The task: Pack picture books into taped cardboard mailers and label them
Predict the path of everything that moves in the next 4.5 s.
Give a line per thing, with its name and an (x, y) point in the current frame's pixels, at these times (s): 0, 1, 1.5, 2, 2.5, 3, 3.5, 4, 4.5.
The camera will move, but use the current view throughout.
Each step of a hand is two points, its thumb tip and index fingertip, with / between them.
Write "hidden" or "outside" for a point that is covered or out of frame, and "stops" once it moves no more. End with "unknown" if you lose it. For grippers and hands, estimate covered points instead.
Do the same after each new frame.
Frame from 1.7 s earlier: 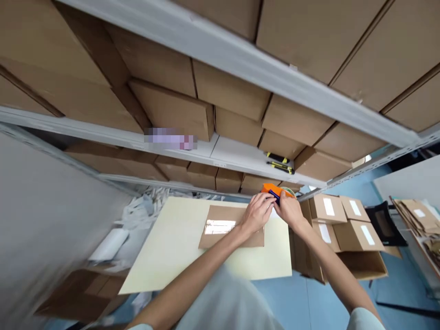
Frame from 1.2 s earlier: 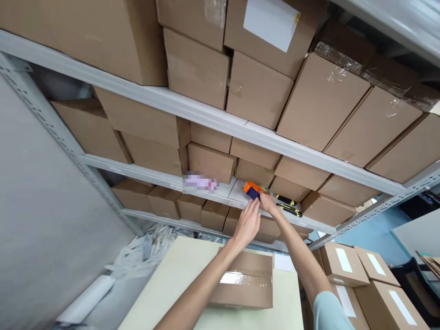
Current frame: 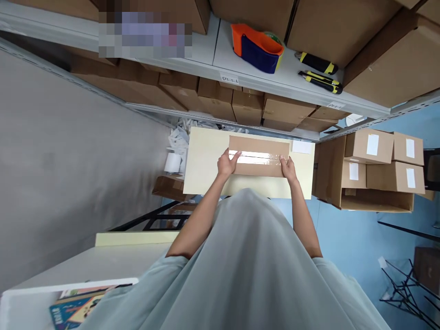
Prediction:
brown cardboard mailer box: (258, 157) (245, 154) (240, 158) (235, 156) stops
orange and blue tape dispenser: (258, 48) (258, 48) (258, 48) (258, 48) (251, 47) (275, 125) (277, 172) (284, 191) (275, 197)
left hand: (241, 153)/(233, 150) (220, 165)/(217, 156) unknown
right hand: (282, 155)/(280, 153) (268, 176)/(269, 170) (251, 184)/(261, 175) (243, 87)/(265, 57) (261, 61)/(261, 51) (271, 150)/(269, 140) (274, 189)/(269, 182) (286, 200)/(286, 202) (278, 212)/(281, 203)

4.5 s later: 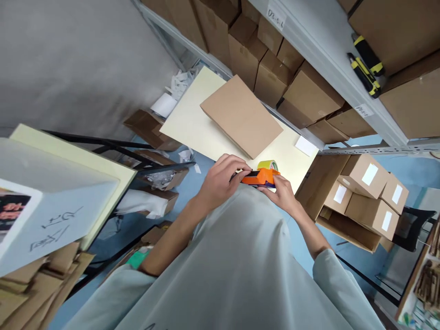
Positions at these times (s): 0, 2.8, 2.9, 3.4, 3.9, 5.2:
brown cardboard mailer box: (241, 116) (259, 128) (260, 129) (263, 141) stops
orange and blue tape dispenser: (261, 175) (301, 174) (300, 167) (281, 162) (265, 169) hidden
left hand: (248, 173)/(251, 173) (249, 153)/(241, 134) (250, 154)/(241, 133) (243, 158)/(246, 137) (245, 139)/(249, 123) (268, 150)/(268, 133)
right hand: (257, 191)/(264, 186) (300, 181)/(306, 180) (298, 173)/(304, 172) (280, 169)/(285, 165) (267, 176)/(267, 173) unknown

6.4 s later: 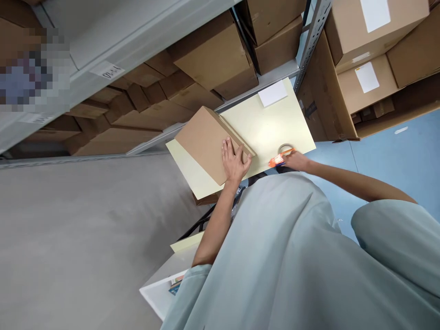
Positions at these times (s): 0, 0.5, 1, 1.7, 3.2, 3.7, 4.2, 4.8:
brown cardboard mailer box: (213, 145) (214, 145) (215, 144) (185, 167) (212, 142) (213, 142) (210, 143) (203, 141)
orange and blue tape dispenser: (282, 158) (264, 122) (228, 90) outside outside stops
left hand: (249, 155)/(244, 146) (250, 156)/(246, 145) (251, 157)/(247, 147) (60, 12)/outside (222, 172)/(215, 170) (222, 171)/(217, 168) (222, 172)/(221, 167) (192, 176)/(212, 164)
right hand: (282, 164)/(284, 158) (262, 130)/(268, 127) unknown

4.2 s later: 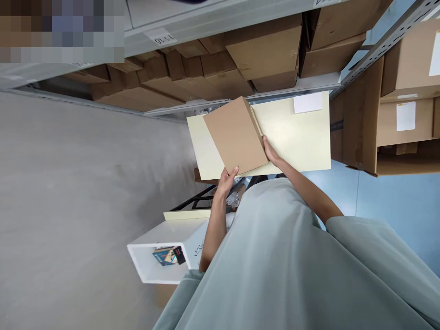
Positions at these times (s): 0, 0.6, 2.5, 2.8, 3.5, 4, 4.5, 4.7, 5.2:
brown cardboard mailer box: (236, 137) (234, 134) (232, 115) (234, 122) (245, 143) (244, 140) stops
left hand: (237, 167)/(236, 160) (209, 163)/(229, 155) (219, 130)/(227, 133) (210, 135)/(214, 124) (213, 123)/(209, 121) (246, 109)/(238, 101) (293, 110)/(294, 102) (297, 111)/(299, 103) (302, 109)/(304, 103)
right hand: (265, 134)/(259, 133) (267, 151)/(265, 141) (214, 127)/(237, 95) (238, 136)/(273, 100) (264, 120)/(272, 128) (295, 111)/(297, 98) (320, 109)/(313, 107) (320, 109)/(314, 107) (321, 109)/(314, 110)

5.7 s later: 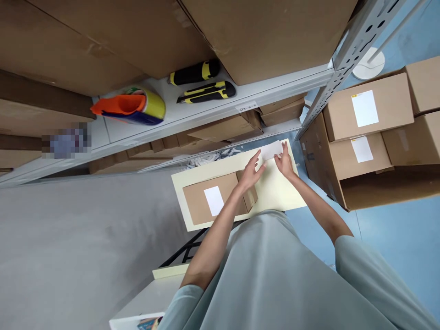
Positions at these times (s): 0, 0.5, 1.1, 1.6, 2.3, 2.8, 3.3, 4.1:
white label with yellow corner: (271, 151) (259, 152) (255, 156) (254, 157) (251, 158) (253, 156) (251, 156) (231, 185)
left hand: (265, 164)/(261, 150) (259, 156)/(257, 151) (258, 162)/(252, 157) (259, 167)/(254, 159) (254, 187)/(249, 171) (259, 167)/(254, 158) (259, 163)/(256, 157) (225, 206)/(223, 202)
right hand: (277, 154)/(280, 139) (264, 162)/(260, 148) (265, 162)/(263, 149) (266, 162)/(263, 148) (264, 159)/(264, 147) (268, 160)/(263, 147) (266, 162)/(262, 147) (259, 160)/(263, 156)

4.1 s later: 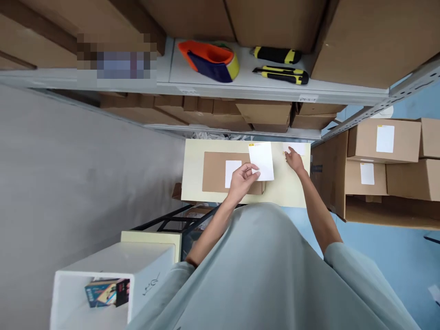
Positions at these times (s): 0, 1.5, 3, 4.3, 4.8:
white label with yellow corner: (261, 161) (148, 202) (155, 223) (179, 199) (185, 207)
left hand: (262, 173)/(257, 170) (130, 224)/(144, 218) (147, 226)/(151, 226) (156, 210)/(179, 205) (174, 212)/(186, 209)
right hand: (284, 151)/(286, 150) (134, 219)/(162, 218) (158, 227)/(167, 226) (177, 225)/(184, 221) (181, 230)/(184, 223)

